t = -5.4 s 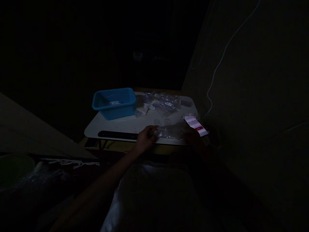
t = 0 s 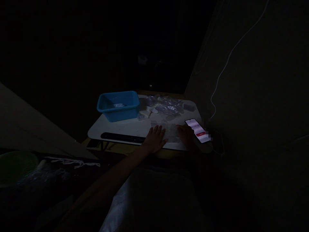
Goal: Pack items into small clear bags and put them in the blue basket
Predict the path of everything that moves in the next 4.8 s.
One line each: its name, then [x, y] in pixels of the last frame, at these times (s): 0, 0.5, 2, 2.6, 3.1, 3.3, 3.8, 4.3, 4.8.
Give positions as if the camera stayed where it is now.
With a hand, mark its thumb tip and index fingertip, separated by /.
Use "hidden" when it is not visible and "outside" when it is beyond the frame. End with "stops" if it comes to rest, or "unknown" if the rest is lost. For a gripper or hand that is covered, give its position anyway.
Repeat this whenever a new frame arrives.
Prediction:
right hand: [179, 128]/[177, 127] [179, 128]/[178, 126] [166, 136]/[170, 128] [171, 136]/[175, 128] [162, 135]/[165, 127] [168, 135]/[172, 127] [169, 135]/[172, 127] [169, 135]/[173, 127] [161, 134]/[162, 126]

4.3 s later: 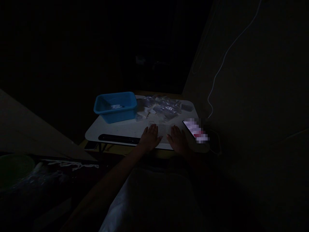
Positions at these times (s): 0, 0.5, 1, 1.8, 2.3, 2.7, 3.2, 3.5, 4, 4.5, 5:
left hand: [162, 137]/[158, 127] [160, 136]/[157, 127] [161, 135]/[157, 127] [151, 130]/[149, 123] [157, 135]/[154, 126] [157, 135]/[154, 125] [156, 134]/[153, 125] [157, 134]/[153, 125] [153, 132]/[150, 125] [167, 135]/[167, 128] [156, 134]/[154, 126]
right hand: [167, 135]/[171, 128] [159, 134]/[160, 127] [167, 135]/[170, 127] [167, 135]/[170, 126] [168, 135]/[171, 126] [172, 132]/[174, 125] [159, 134]/[160, 126] [168, 134]/[169, 127] stops

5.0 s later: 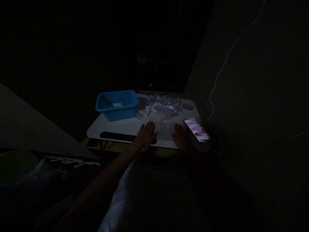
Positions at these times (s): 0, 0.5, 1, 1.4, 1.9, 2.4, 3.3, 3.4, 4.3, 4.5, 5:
left hand: [157, 133]/[155, 125] [157, 132]/[155, 124] [158, 129]/[156, 125] [154, 127]/[152, 122] [153, 138]/[157, 130] [152, 131]/[155, 128] [156, 120]/[158, 126] [159, 124]/[159, 126] [159, 127]/[159, 125] [157, 125]/[156, 123] [156, 127]/[155, 121]
right hand: [171, 133]/[173, 126] [167, 141]/[161, 134] [167, 136]/[163, 131] [165, 135]/[162, 133] [166, 135]/[163, 134] [163, 130]/[160, 133] unknown

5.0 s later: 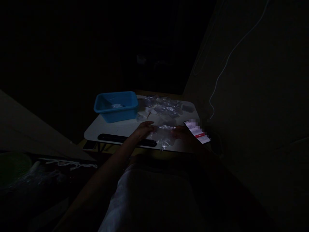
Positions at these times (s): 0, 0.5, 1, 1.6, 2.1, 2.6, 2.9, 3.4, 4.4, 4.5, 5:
left hand: [156, 128]/[155, 122] [155, 128]/[154, 121] [153, 131]/[156, 123] [156, 132]/[156, 123] [161, 138]/[156, 123] stops
right hand: [172, 131]/[172, 132] [172, 132]/[172, 136] [171, 133]/[171, 131] [171, 136]/[172, 127] [171, 145]/[173, 131] [171, 141]/[171, 130] [171, 144]/[171, 133] [174, 148]/[171, 143] [176, 149]/[171, 146] [174, 147]/[171, 144] [175, 145]/[173, 146]

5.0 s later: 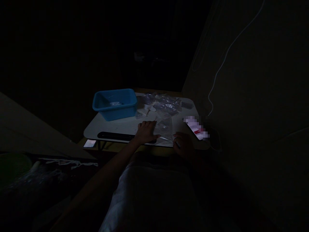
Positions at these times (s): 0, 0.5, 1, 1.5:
left hand: [160, 136]/[156, 122] [160, 136]/[157, 122] [160, 136]/[156, 122] [158, 128]/[154, 119]

